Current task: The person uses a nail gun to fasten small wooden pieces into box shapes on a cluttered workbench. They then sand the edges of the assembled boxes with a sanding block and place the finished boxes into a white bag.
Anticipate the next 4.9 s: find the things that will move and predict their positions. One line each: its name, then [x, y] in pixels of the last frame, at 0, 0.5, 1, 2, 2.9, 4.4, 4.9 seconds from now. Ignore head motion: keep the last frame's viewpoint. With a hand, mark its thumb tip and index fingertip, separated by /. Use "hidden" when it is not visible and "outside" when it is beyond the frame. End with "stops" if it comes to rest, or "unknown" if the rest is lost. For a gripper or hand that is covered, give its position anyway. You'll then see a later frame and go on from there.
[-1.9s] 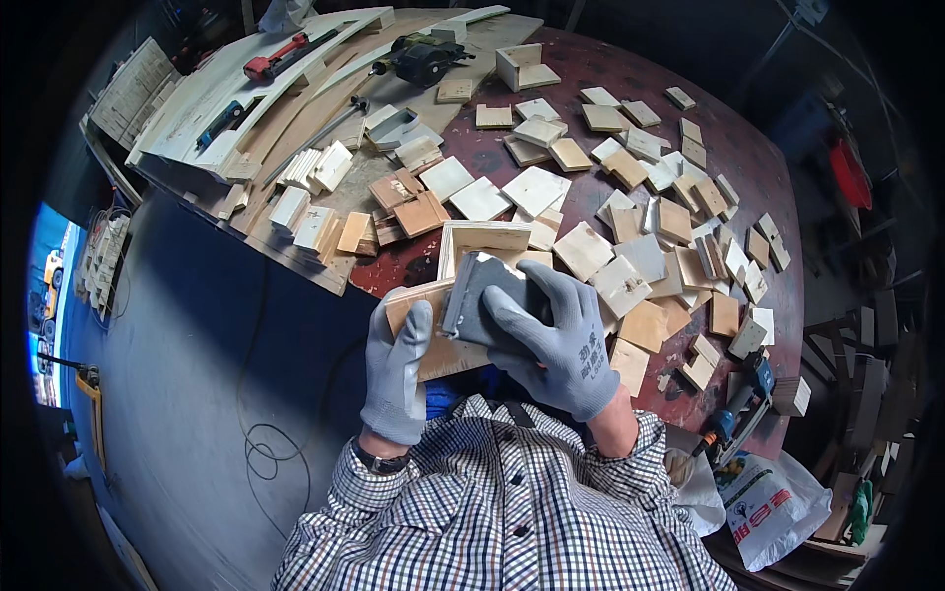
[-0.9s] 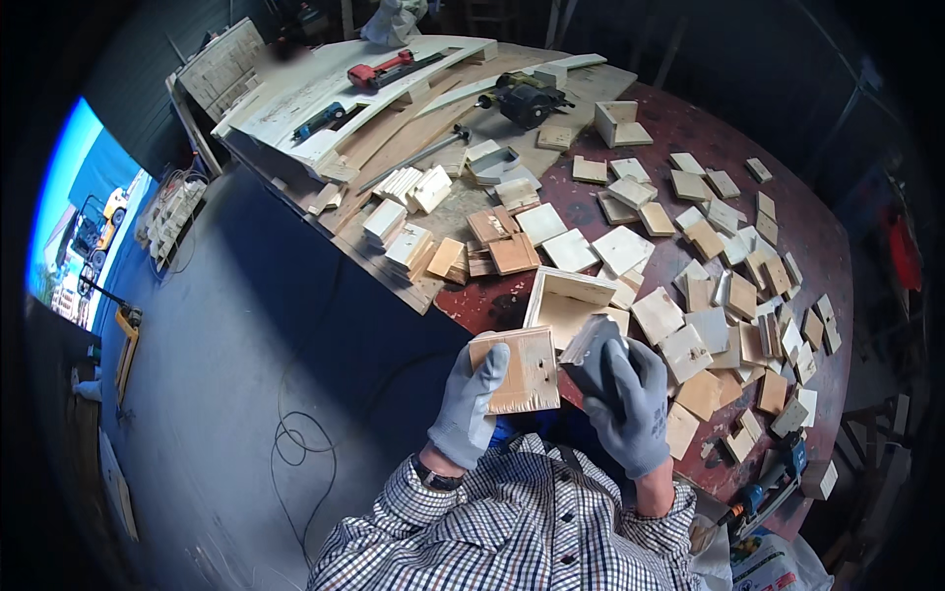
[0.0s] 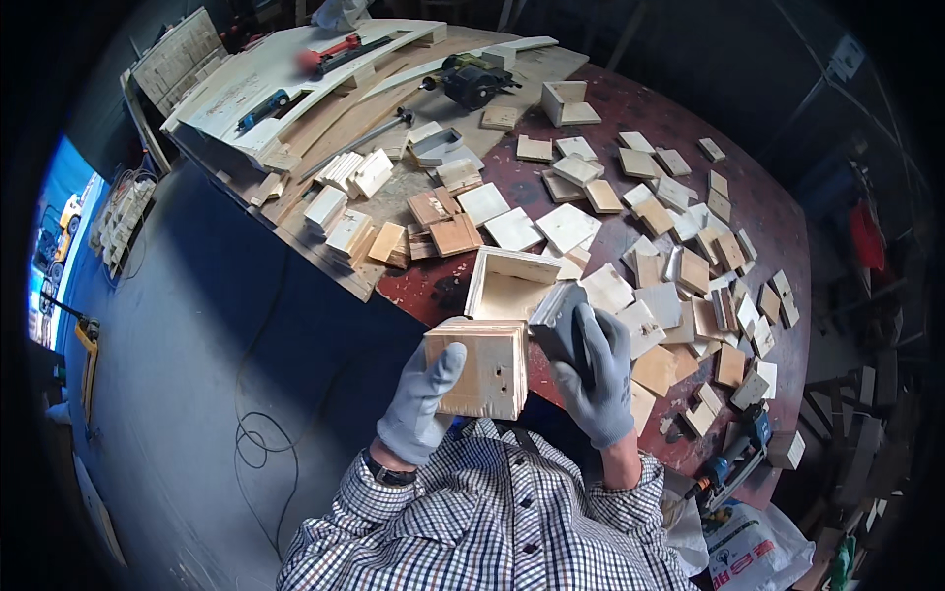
layered plywood block: [477, 368] [475, 379] [479, 372] [439, 329] [491, 432] [458, 364] [470, 361]
dark gray sanding block: [564, 328] [551, 339] [610, 338] [524, 382] [526, 341] [521, 352] [528, 342]
left hand: [455, 350]/[469, 322] [412, 388]/[467, 309] [486, 405]/[461, 332] [449, 361]/[424, 336] [449, 462]/[443, 457] [423, 339]/[469, 327] [419, 326]/[471, 322]
right hand: [550, 372]/[578, 316] [578, 372]/[558, 306] [612, 363]/[610, 298] [524, 430]/[546, 355] [577, 406]/[540, 300] [524, 399]/[521, 341] [520, 391]/[542, 320]

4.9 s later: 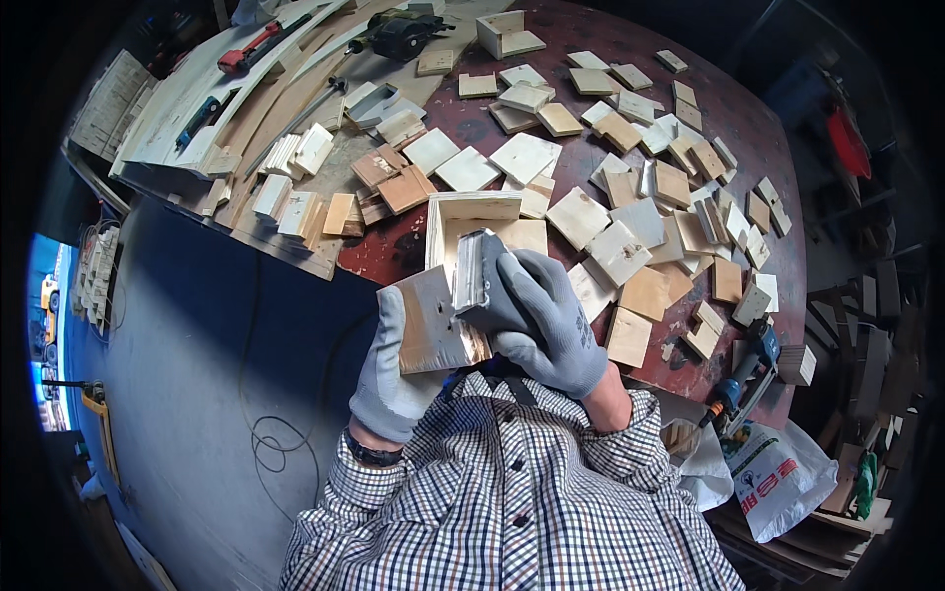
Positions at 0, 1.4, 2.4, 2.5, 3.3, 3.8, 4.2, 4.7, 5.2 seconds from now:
layered plywood block: [440, 319] [477, 313] [479, 343] [474, 357] [428, 286] [458, 313] [457, 335] [423, 318] [398, 298]
dark gray sanding block: [495, 287] [524, 315] [514, 253] [495, 259] [548, 294] [543, 247] [544, 247] [536, 240] [534, 302]
left hand: [376, 294]/[434, 277] [498, 365]/[436, 258] [468, 335]/[472, 311] [469, 334]/[472, 311] [453, 324]/[389, 259] [481, 360]/[436, 280] [474, 390]/[436, 297] [442, 374]/[411, 277] [367, 320]/[395, 282]
right hand: [496, 342]/[505, 260] [545, 311]/[507, 292] [507, 331]/[548, 226] [483, 338]/[519, 232] [534, 349]/[573, 280] [537, 276]/[561, 219] [534, 283]/[546, 225] [530, 282]/[539, 218] [543, 336]/[548, 266]

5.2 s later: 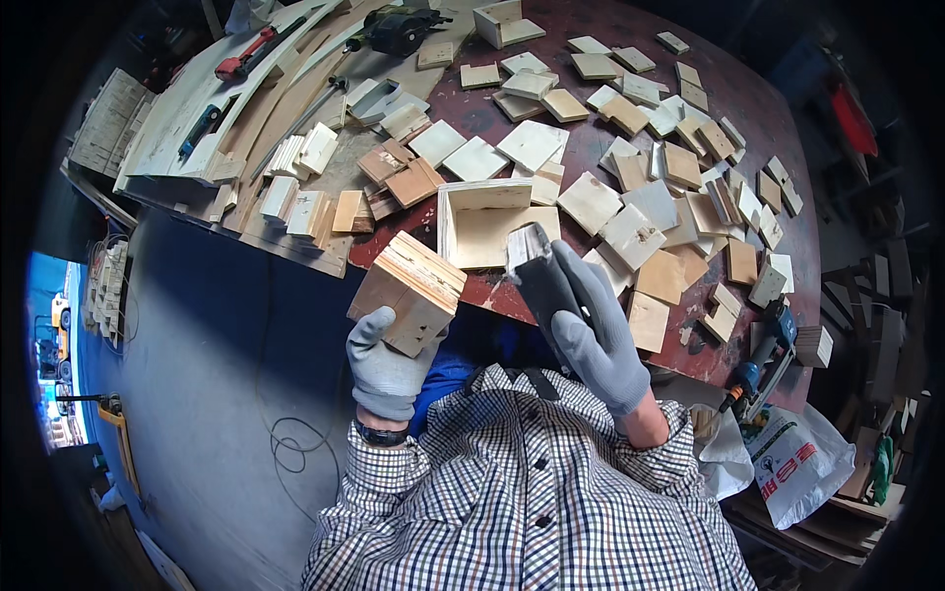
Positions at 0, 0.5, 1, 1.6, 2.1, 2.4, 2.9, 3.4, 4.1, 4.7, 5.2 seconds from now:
layered plywood block: [409, 293] [448, 318] [389, 303] [417, 292] [438, 286] [450, 278] [458, 271] [465, 266] [446, 266] [455, 271] [462, 310]
dark gray sanding block: [546, 288] [519, 234] [532, 327] [556, 314] [560, 301] [535, 271] [534, 252] [538, 240] [507, 253] [536, 280] [515, 255]
left hand: [379, 317]/[405, 277] [401, 361]/[437, 288] [360, 307]/[416, 268] [405, 315]/[418, 281] [403, 287]/[438, 265] [415, 271]/[451, 253] [423, 281]/[465, 272] [409, 271]/[483, 263] [426, 280]/[482, 262] [487, 311]/[376, 256] [495, 348]/[409, 282]
right hand: [558, 323]/[559, 251] [522, 259]/[533, 202] [577, 359]/[533, 289] [599, 326]/[553, 269] [579, 312]/[553, 258] [550, 294]/[552, 233] [552, 252]/[544, 212] [538, 289]/[560, 208] [505, 313]/[519, 233] [553, 319]/[552, 257] [525, 293]/[530, 223]

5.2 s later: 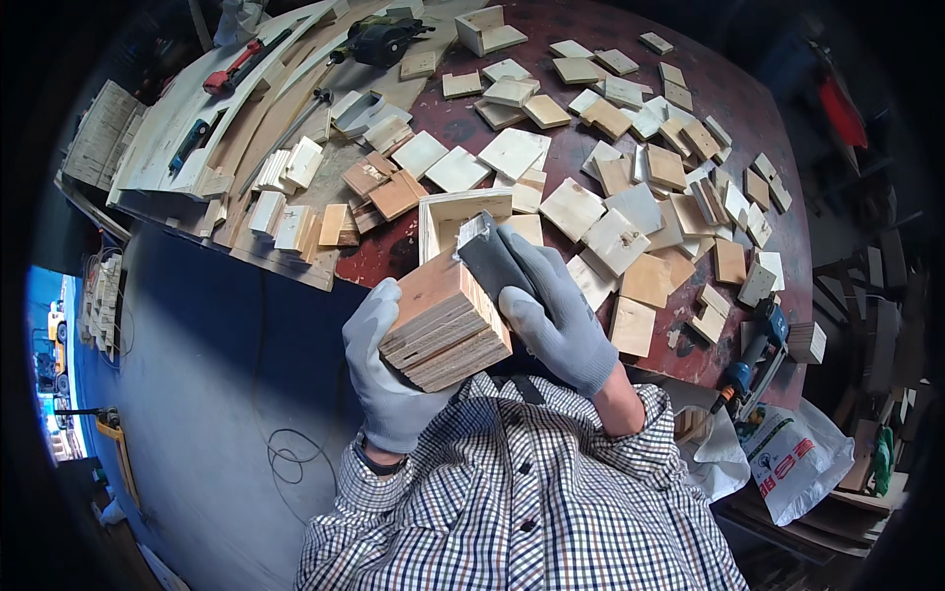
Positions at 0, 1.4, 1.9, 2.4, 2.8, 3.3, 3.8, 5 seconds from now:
layered plywood block: [444, 322] [399, 290] [382, 285] [385, 288] [449, 333] [436, 337] [407, 331] [432, 326]
dark gray sanding block: [496, 266] [492, 329] [515, 319] [526, 314] [492, 239] [497, 234] [502, 222] [504, 275]
left hand: [479, 359]/[391, 297] [421, 322]/[383, 294] [399, 311]/[348, 287] [425, 312]/[344, 302] [483, 367]/[410, 288] [460, 398]/[398, 290] [355, 372]/[353, 284] [392, 324]/[417, 299]
right hand: [506, 304]/[511, 233] [494, 369]/[506, 296] [478, 373]/[492, 296] [525, 353]/[541, 290] [504, 285]/[493, 203] [503, 272]/[503, 203] [502, 265]/[507, 193] [516, 319]/[510, 256]

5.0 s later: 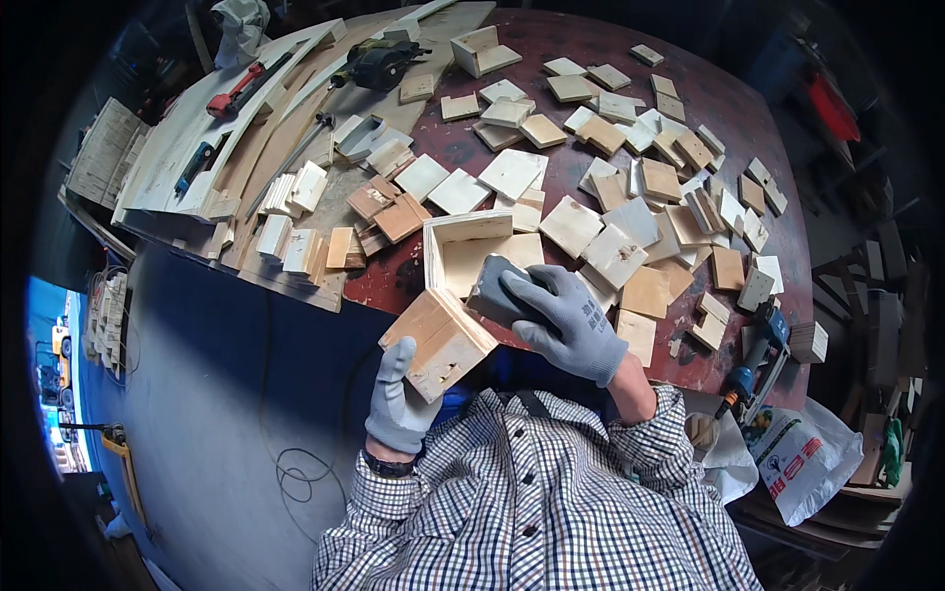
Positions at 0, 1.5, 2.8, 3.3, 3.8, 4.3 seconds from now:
layered plywood block: [439, 344] [419, 299] [406, 324] [513, 323] [541, 320] [541, 322]
dark gray sanding block: [505, 294] [469, 318] [677, 343] [689, 330] stops
left hand: [400, 344]/[423, 319] [398, 319]/[453, 302] [370, 319]/[433, 316] [516, 373]/[461, 283] [532, 365]/[495, 296] [520, 362]/[500, 317]
right hand: [518, 335]/[510, 275] [478, 384]/[465, 322] [659, 358]/[688, 337] [666, 347]/[713, 323] [551, 398]/[570, 302] [582, 356]/[538, 308]

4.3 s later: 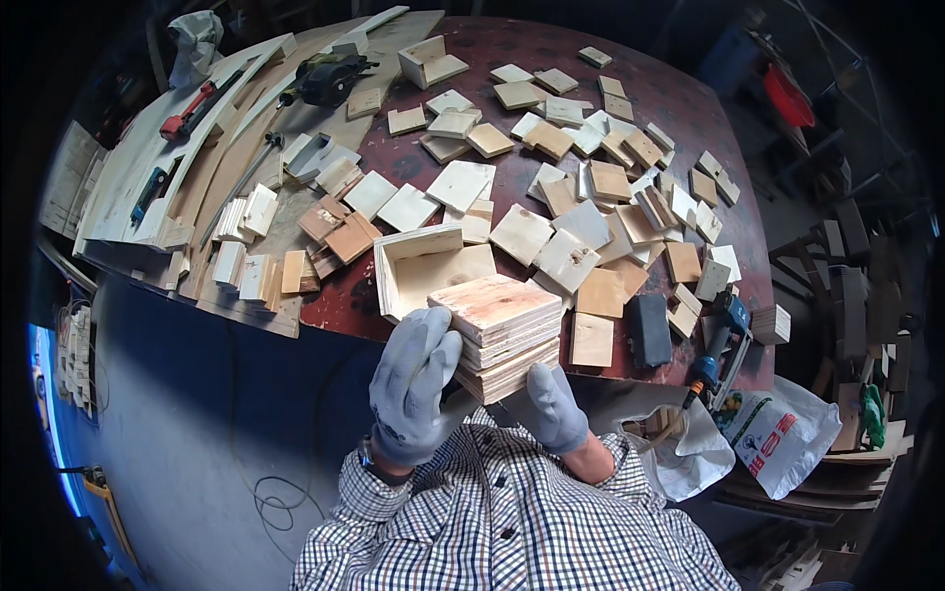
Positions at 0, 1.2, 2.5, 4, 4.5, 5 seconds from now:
layered plywood block: [498, 335] [461, 360] [447, 395] [439, 391] [420, 368] [395, 358]
dark gray sanding block: [648, 329] [654, 322] [509, 318] [580, 304] [549, 302] [523, 313]
left hand: [480, 376]/[455, 335] [494, 396]/[416, 329] [488, 404]/[409, 355] [465, 445]/[408, 336] [382, 436]/[398, 339] [365, 424]/[366, 337]
right hand: [542, 367]/[494, 320] [633, 331]/[678, 307] [505, 388]/[507, 287] [573, 367]/[581, 291] [529, 367]/[556, 280] [516, 363]/[527, 291]

